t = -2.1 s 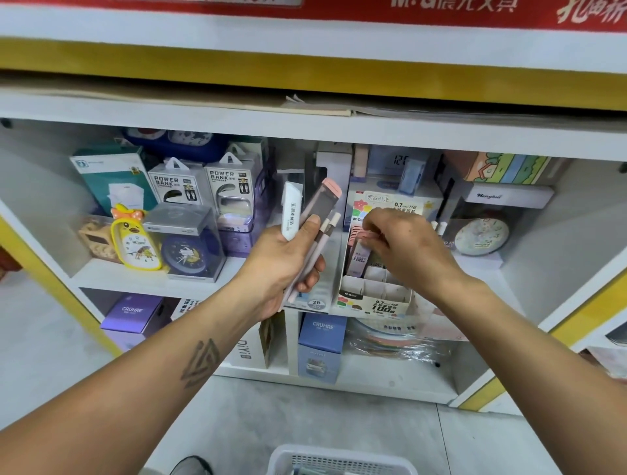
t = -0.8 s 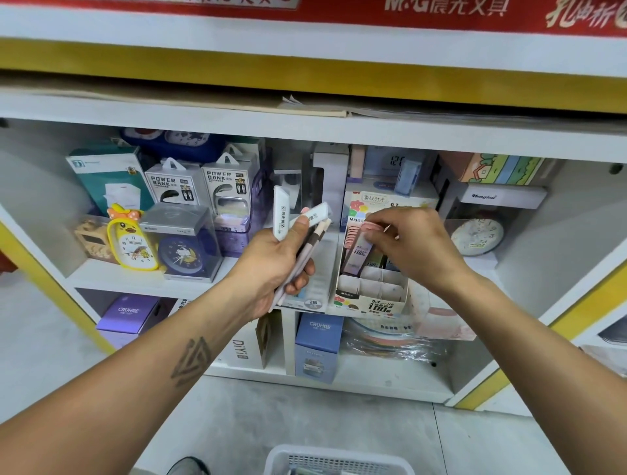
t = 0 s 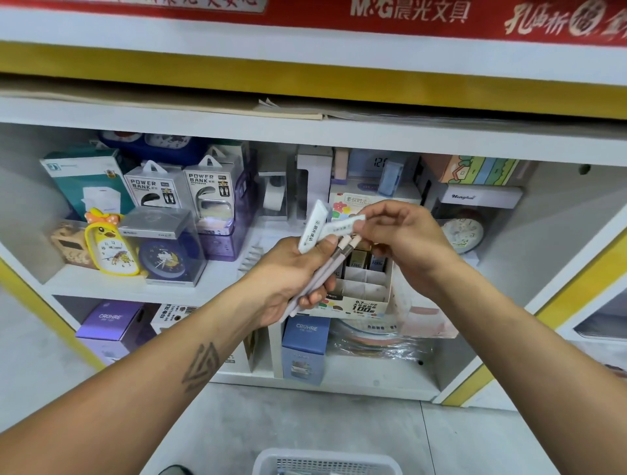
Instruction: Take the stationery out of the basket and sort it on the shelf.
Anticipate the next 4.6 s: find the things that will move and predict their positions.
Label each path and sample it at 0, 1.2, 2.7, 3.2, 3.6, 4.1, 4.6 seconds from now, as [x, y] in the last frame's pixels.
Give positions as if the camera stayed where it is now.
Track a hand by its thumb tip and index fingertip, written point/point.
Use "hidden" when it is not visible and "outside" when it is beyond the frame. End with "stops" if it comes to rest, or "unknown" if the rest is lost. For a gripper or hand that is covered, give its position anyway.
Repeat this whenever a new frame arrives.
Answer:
pink-capped lead refill case: hidden [182, 226] [171, 233] [169, 232] [190, 232] [277, 239] [352, 236]
white eraser: [343, 226] [274, 238] hidden hidden hidden hidden hidden
white eraser: [313, 226] [179, 216] [175, 225] [172, 225] [191, 226] [272, 229] [316, 239]
pale pink mechanical pencil: [326, 273] [209, 255] [197, 269] [197, 268] [213, 268] [278, 281] [328, 286]
pale pink mechanical pencil: [315, 277] [199, 261] [189, 272] [188, 273] [203, 274] [266, 285] [313, 289]
left hand: [334, 237]/[337, 262] [208, 215]/[218, 244] [202, 225]/[212, 252] [198, 227]/[208, 253] [217, 227]/[230, 260] [294, 244]/[298, 268] [340, 260]/[341, 277]
right hand: [356, 228]/[359, 221] [292, 231]/[283, 219] [260, 236]/[260, 237] [258, 241]/[253, 243] [254, 224]/[241, 222] [305, 228]/[300, 233] [370, 215]/[366, 216]

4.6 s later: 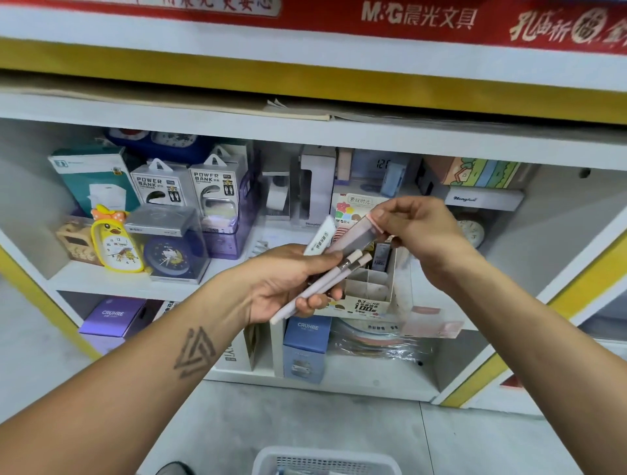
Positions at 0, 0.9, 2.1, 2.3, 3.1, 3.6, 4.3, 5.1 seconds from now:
pink-capped lead refill case: [357, 235] [345, 253] [339, 281] stops
white eraser: [320, 238] [271, 230] [287, 238] [300, 241] [310, 238] [362, 229] [382, 231] [381, 232]
pale pink mechanical pencil: [331, 284] [277, 267] [290, 278] [303, 280] [320, 275] [448, 237] [419, 249] hidden
pale pink mechanical pencil: [316, 287] [265, 274] [278, 283] [290, 287] [300, 284] [354, 277] [377, 276] [375, 278]
left hand: [344, 259]/[345, 276] [282, 247]/[291, 264] [297, 256]/[306, 273] [311, 259]/[318, 277] [326, 253]/[332, 274] [375, 246]/[379, 267] [395, 246]/[396, 265] [393, 244]/[393, 265]
right hand: [374, 215]/[370, 216] [354, 232]/[364, 239] [366, 294]/[356, 299] [371, 293]/[362, 299] [345, 255]/[339, 243] [465, 215]/[470, 202] [421, 241]/[425, 236] [418, 228]/[407, 229]

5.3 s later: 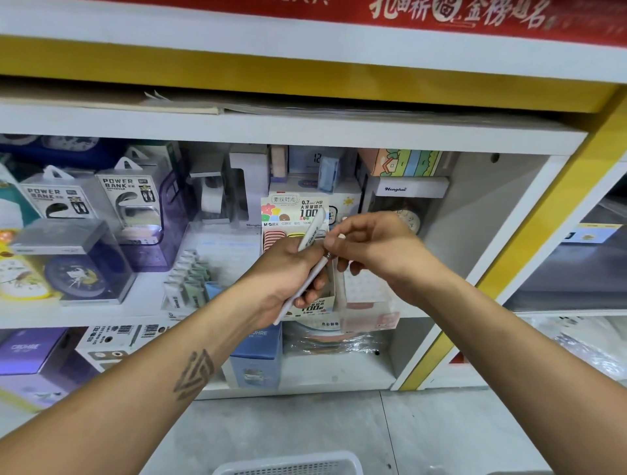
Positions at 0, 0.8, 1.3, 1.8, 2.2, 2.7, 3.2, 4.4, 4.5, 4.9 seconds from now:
white eraser: [312, 230] [304, 235] [308, 242] [302, 247] [311, 244] [247, 255] [232, 262] [245, 291] stops
pale pink mechanical pencil: [308, 280] [368, 247] [355, 249] [353, 250] hidden hidden hidden hidden hidden hidden
clear eraser display tray: [201, 282] [201, 282] [201, 282] [201, 282] [201, 282] [201, 282] [190, 292] [219, 290] [221, 288] [212, 280]
left hand: [324, 240]/[329, 266] [332, 230]/[321, 265] [313, 242]/[318, 249] [302, 253]/[310, 250] [308, 256]/[310, 246] [208, 261]/[224, 249] [173, 309]/[188, 261] [165, 319]/[204, 259] [172, 318]/[206, 259] [229, 292]/[246, 248]
right hand: [331, 240]/[331, 240] [377, 225]/[388, 214] [357, 229]/[367, 222] [358, 233]/[371, 232] [343, 227]/[338, 224] [264, 244]/[258, 243] [243, 248]/[228, 247] [258, 277]/[249, 284] [260, 278]/[242, 279] [303, 283]/[331, 275]

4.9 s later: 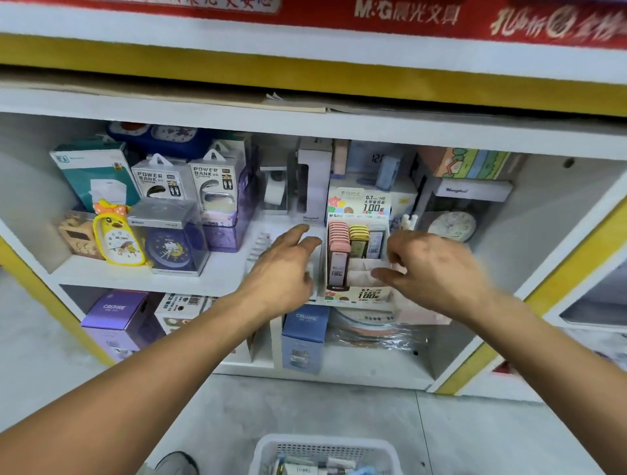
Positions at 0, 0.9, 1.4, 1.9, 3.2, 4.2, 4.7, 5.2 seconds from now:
pale pink mechanical pencil: hidden hidden hidden hidden hidden [376, 448] [400, 415] [473, 308]
bunch of lead refill cases and pencils: hidden hidden hidden hidden outside outside [334, 463] [345, 349]
left hand: [300, 273]/[316, 235] [342, 308]/[357, 297] outside outside outside outside outside/[349, 474] [371, 366]/[373, 354]
right hand: [372, 269]/[398, 264] [419, 308]/[411, 300] outside outside outside outside [409, 380]/[410, 379] [485, 251]/[473, 249]

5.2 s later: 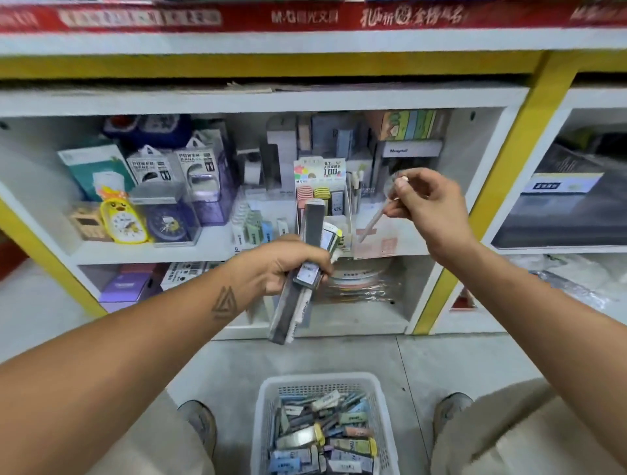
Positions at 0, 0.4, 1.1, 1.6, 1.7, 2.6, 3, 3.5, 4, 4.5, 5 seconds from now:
pale pink mechanical pencil: [380, 213] [368, 182] [350, 186] [352, 186] [352, 186] [349, 187] [349, 187] [349, 187] hidden hidden hidden
pale pink mechanical pencil: hidden [318, 249] [320, 243] [312, 240] [313, 240] [316, 238] [311, 219] [279, 210] [252, 237] [281, 245] [296, 248]
white-capped lead refill case: [285, 313] [301, 263] [306, 254] [298, 251] [299, 251] [303, 251] [304, 234] [300, 245] [327, 184] [337, 185] [336, 194]
bunch of lead refill cases and pencils: [308, 266] [310, 218] [312, 212] [304, 208] [305, 208] [305, 207] [293, 195] [259, 179] [243, 204] [279, 212] [294, 214]
left hand: [328, 276]/[328, 268] [332, 219]/[329, 213] [332, 215]/[330, 208] [324, 211]/[322, 203] [325, 211]/[323, 203] [326, 209]/[323, 201] [311, 194]/[309, 189] [276, 175]/[271, 172] [265, 202]/[261, 196] [299, 216]/[299, 201] [313, 215]/[313, 209]
right hand: [400, 182]/[395, 184] [383, 167]/[381, 161] [354, 187]/[358, 181] [362, 182]/[366, 181] [360, 183]/[364, 182] [362, 231]/[361, 234] [299, 226]/[307, 226] [307, 262]/[306, 258] [313, 200]/[320, 160] [336, 175]/[343, 175] [340, 182]/[344, 178]

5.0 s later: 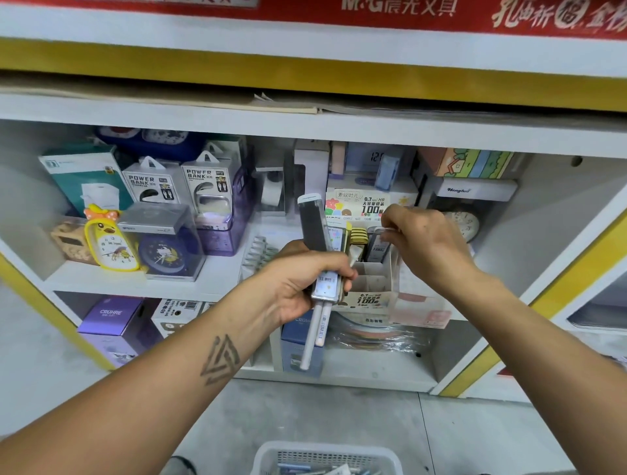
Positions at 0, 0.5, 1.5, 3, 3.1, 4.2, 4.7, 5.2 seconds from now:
pale pink mechanical pencil: [324, 323] [324, 320] [224, 301] [218, 319] [221, 318] [316, 277] [410, 230] [416, 257]
white eraser: hidden hidden [296, 254] [306, 264] [306, 263] hidden hidden hidden
bunch of lead refill cases and pencils: [325, 274] [325, 272] [220, 256] [221, 269] [224, 269] [301, 259] [325, 261] [352, 261]
left hand: [351, 279]/[352, 269] [349, 276]/[357, 265] [245, 260]/[241, 253] [245, 275]/[246, 269] [249, 273]/[249, 267] [330, 261]/[342, 258] [353, 264]/[354, 261] [378, 263]/[376, 261]
right hand: [385, 230]/[392, 225] [349, 244]/[356, 260] [322, 260]/[309, 256] [301, 251]/[298, 247] [301, 251]/[299, 250] [341, 231]/[339, 227] [451, 184]/[450, 182] [426, 225]/[428, 224]

